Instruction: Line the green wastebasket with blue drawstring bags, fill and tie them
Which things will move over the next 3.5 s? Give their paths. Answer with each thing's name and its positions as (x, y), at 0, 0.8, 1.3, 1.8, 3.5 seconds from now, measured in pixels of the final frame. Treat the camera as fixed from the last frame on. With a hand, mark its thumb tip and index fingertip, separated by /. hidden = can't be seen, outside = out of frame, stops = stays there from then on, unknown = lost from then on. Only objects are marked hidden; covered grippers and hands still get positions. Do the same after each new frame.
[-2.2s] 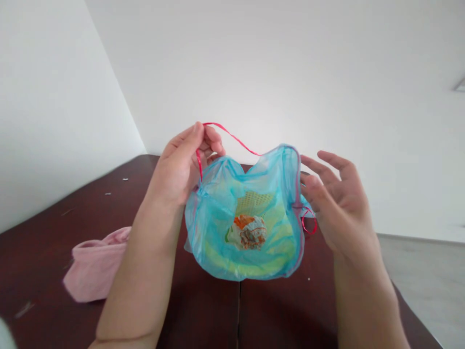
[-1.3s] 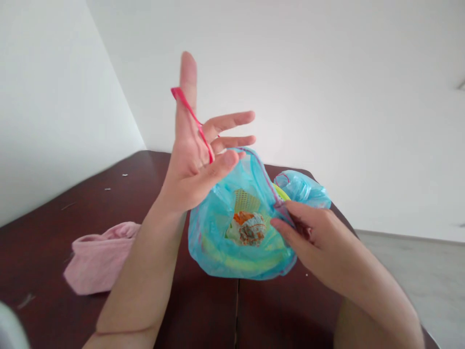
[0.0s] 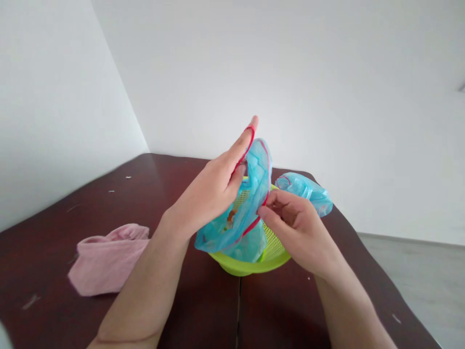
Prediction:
blue drawstring bag with trash: (241, 213) (249, 221) (251, 227) (245, 228) (242, 199)
right hand: (256, 208)/(263, 221) (282, 188)/(281, 205) (273, 194)/(277, 204) (347, 201)/(338, 206) (369, 176)/(374, 153)

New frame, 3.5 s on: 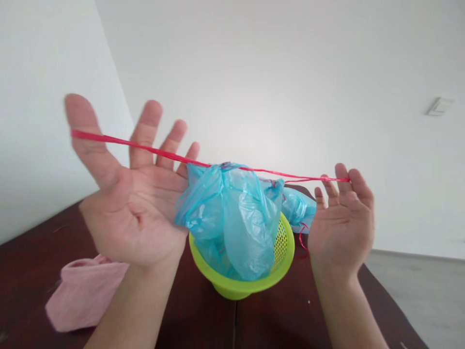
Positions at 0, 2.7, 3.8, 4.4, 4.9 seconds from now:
blue drawstring bag with trash: (234, 218) (251, 259) (265, 264) (274, 285) (268, 237)
left hand: (146, 154)/(122, 79) (285, 210)/(278, 237) (274, 237)/(297, 234) (290, 249)/(321, 232) (247, 204)/(267, 257)
right hand: (348, 193)/(350, 173) (293, 225)/(297, 196) (306, 227)/(287, 219) (276, 224)/(271, 247) (315, 190)/(308, 201)

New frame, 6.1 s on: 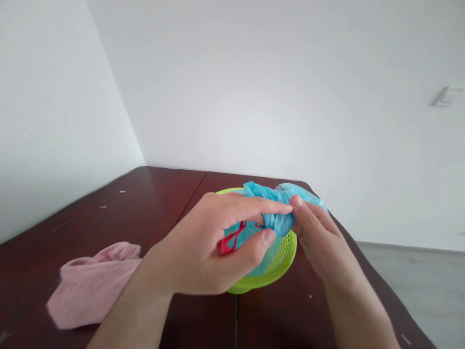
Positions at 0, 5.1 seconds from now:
blue drawstring bag with trash: (267, 221) (291, 210)
pink cloth: (91, 286) (141, 287)
left hand: (273, 235)/(302, 217) (139, 293)/(138, 261)

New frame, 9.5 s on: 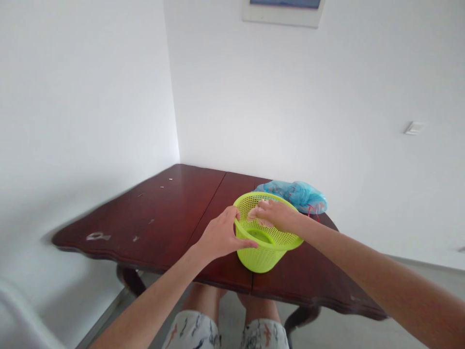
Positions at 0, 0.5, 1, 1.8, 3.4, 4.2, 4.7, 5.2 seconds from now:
pink cloth: (260, 213) (257, 221) (269, 228) (284, 203) (189, 206) (174, 201) (169, 202) (169, 202)
green mesh wastebasket: (265, 234) (267, 231) (268, 234) (254, 224) stops
left hand: (260, 247)/(238, 222) (267, 249)/(244, 224) (262, 251)/(239, 227) (254, 237)/(236, 210) (199, 209)/(180, 196) (192, 210)/(193, 207) (202, 223)/(197, 213) (205, 237)/(201, 225)
right hand: (265, 220)/(252, 218) (251, 232)/(249, 221) (275, 233)/(262, 229) (283, 214)/(293, 197) (309, 276)/(303, 278) (293, 256)/(292, 253) stops

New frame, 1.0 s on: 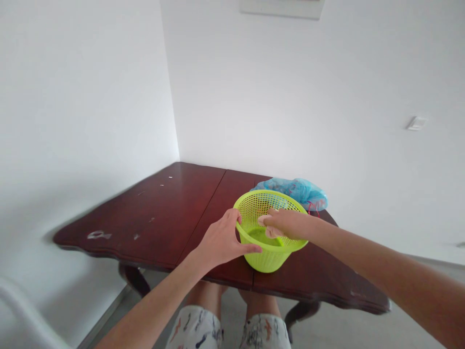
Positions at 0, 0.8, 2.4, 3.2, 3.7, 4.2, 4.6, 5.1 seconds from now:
pink cloth: (270, 226) (285, 201) (189, 204) (174, 200) (169, 200) stops
green mesh wastebasket: (269, 232) (254, 221) stops
left hand: (262, 249)/(239, 225) (255, 235)/(236, 208) (199, 208)/(180, 194) (192, 209)/(193, 205) (202, 221)/(197, 211) (205, 235)/(201, 223) stops
right hand: (275, 230)/(263, 226) (283, 212)/(294, 195) (309, 272)/(304, 275) (293, 253)/(292, 250) stops

